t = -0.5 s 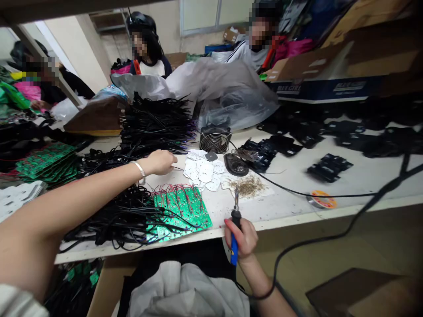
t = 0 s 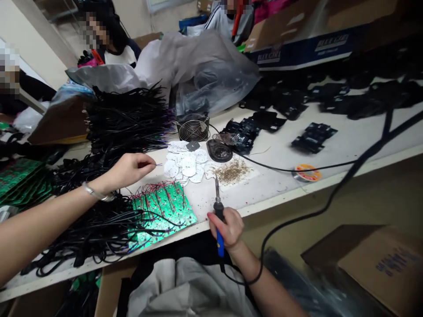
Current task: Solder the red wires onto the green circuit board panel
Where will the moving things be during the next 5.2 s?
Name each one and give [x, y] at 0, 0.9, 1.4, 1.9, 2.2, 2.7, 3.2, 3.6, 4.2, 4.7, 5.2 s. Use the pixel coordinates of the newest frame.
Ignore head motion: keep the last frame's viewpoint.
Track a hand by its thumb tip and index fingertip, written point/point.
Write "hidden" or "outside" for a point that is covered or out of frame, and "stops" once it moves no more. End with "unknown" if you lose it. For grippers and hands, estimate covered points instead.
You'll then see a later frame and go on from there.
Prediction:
blue soldering iron: [219, 227] [245, 258] [234, 255] [234, 256] [234, 257] [243, 259] [239, 255] [235, 252] [229, 252] [237, 252] [223, 234]
black power cord: [122, 176] [136, 187] stops
left hand: [155, 165]/[156, 168] [174, 206]/[175, 212] [175, 206]/[175, 212] [175, 207]/[176, 213] [175, 208]/[176, 213] [176, 208]/[176, 214] [175, 207]/[176, 212] stops
right hand: [214, 214]/[209, 215] [224, 237]/[215, 230] [215, 232]/[206, 229] [213, 234]/[206, 230] [214, 234]/[206, 229] [220, 236]/[214, 229] [217, 233]/[210, 227] [215, 228]/[207, 224] [210, 230]/[203, 225] [217, 230]/[212, 222] [212, 221]/[212, 211]

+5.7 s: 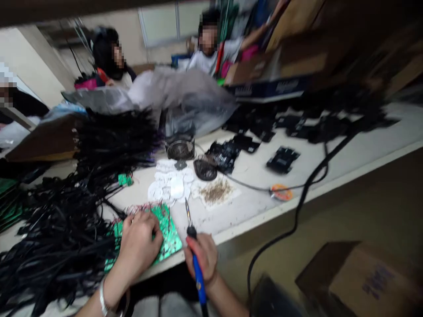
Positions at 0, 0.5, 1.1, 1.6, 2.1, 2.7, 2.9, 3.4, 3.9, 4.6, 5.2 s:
blue soldering iron: [196, 262] [194, 257] [192, 253] [192, 251] [194, 255] [165, 253] [142, 253] [127, 265] [181, 246] [198, 246] [143, 238]
black power cord: [115, 210] [113, 212] [111, 214] [101, 203] [93, 221] [82, 236] [82, 234] hidden hidden hidden hidden
black power cord: hidden hidden hidden hidden hidden hidden hidden hidden [129, 150] [111, 145] [81, 216]

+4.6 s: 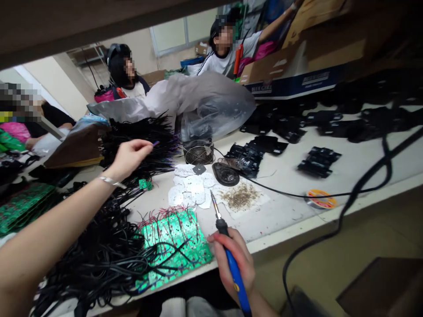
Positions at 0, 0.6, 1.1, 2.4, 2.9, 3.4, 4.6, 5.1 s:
blue soldering iron: [231, 262] [174, 250] [173, 254] [181, 265] [192, 263] [187, 264] [191, 263] [191, 265]
black power cord: [135, 154] [114, 224] [113, 231] stops
left hand: [152, 149]/[153, 148] [147, 228]/[151, 231] [140, 234]/[140, 242] [142, 240]/[142, 248] stops
right hand: [217, 246]/[212, 241] [157, 230]/[154, 229] [159, 235]/[153, 240] [169, 255]/[163, 240] [173, 245]/[167, 252] [170, 249]/[163, 253] [172, 245]/[167, 250] [172, 248]/[166, 249]

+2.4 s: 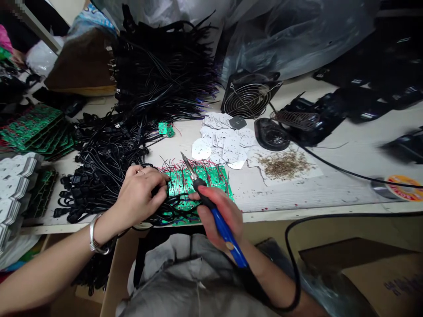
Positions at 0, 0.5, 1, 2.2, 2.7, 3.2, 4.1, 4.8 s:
blue soldering iron: [219, 220] [231, 220] [223, 219] [229, 220] [228, 221] [232, 227] [220, 227] [212, 225]
right hand: [201, 206]/[196, 191] [206, 197]/[197, 202] [201, 200]/[192, 203] [205, 198]/[197, 200] [203, 199]/[194, 199] [206, 209]/[194, 201] [194, 201]/[187, 204] [189, 201]/[186, 202]

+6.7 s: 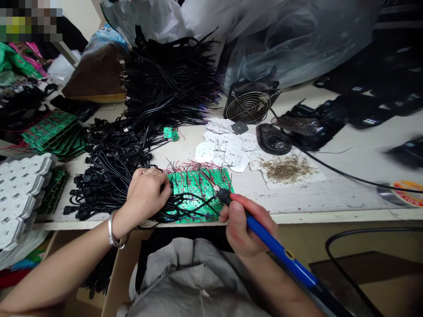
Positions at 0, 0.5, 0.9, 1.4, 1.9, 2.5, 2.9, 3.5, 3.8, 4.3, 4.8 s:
blue soldering iron: [258, 228] [276, 223] [278, 220] [276, 223] [282, 225] [215, 215] [214, 216] [220, 218] [235, 219] [257, 235] [238, 225]
black power cord: [139, 173] [139, 170] [147, 145] hidden hidden hidden hidden hidden hidden hidden hidden
black power cord: hidden hidden hidden [186, 90] [159, 137] [153, 148] [149, 143] [154, 140] [156, 144] stops
left hand: [167, 183]/[166, 189] [167, 185]/[166, 189] [166, 142]/[166, 147] [199, 97]/[198, 101] [166, 160]/[162, 165] [181, 194]/[184, 198] [184, 195]/[189, 199] [166, 180]/[170, 184] [181, 181]/[180, 187] stops
right hand: [229, 205]/[229, 196] [254, 201]/[258, 195] [260, 201]/[271, 194] [259, 202]/[266, 195] [261, 204]/[271, 197] [196, 193]/[192, 191] [196, 194]/[191, 193] [204, 196]/[199, 193] [218, 198]/[216, 191] [234, 211]/[222, 208] [219, 202]/[209, 205]

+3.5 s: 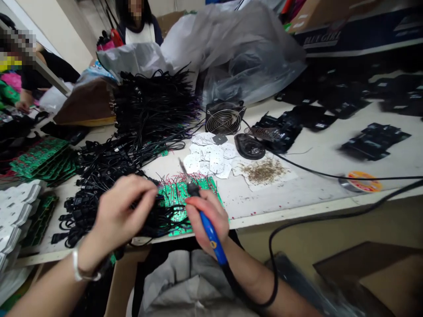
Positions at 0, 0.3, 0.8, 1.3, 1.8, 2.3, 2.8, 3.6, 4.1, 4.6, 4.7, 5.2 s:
blue soldering iron: [206, 223] [219, 222] [238, 234] [222, 228] [222, 230] [231, 229] [230, 228] [221, 225] [221, 225] [249, 222] stops
left hand: [155, 193]/[159, 196] [171, 193]/[171, 199] [173, 194]/[172, 200] [171, 194]/[171, 200] stops
right hand: [191, 205]/[185, 202] [204, 205]/[201, 199] [218, 215]/[208, 213] [204, 209]/[196, 212] [204, 210]/[197, 211] [210, 209]/[203, 209] [208, 208]/[202, 210] [201, 205]/[195, 208] [200, 204]/[193, 208] [228, 199]/[222, 195] [234, 197]/[230, 192] [235, 200]/[236, 192]

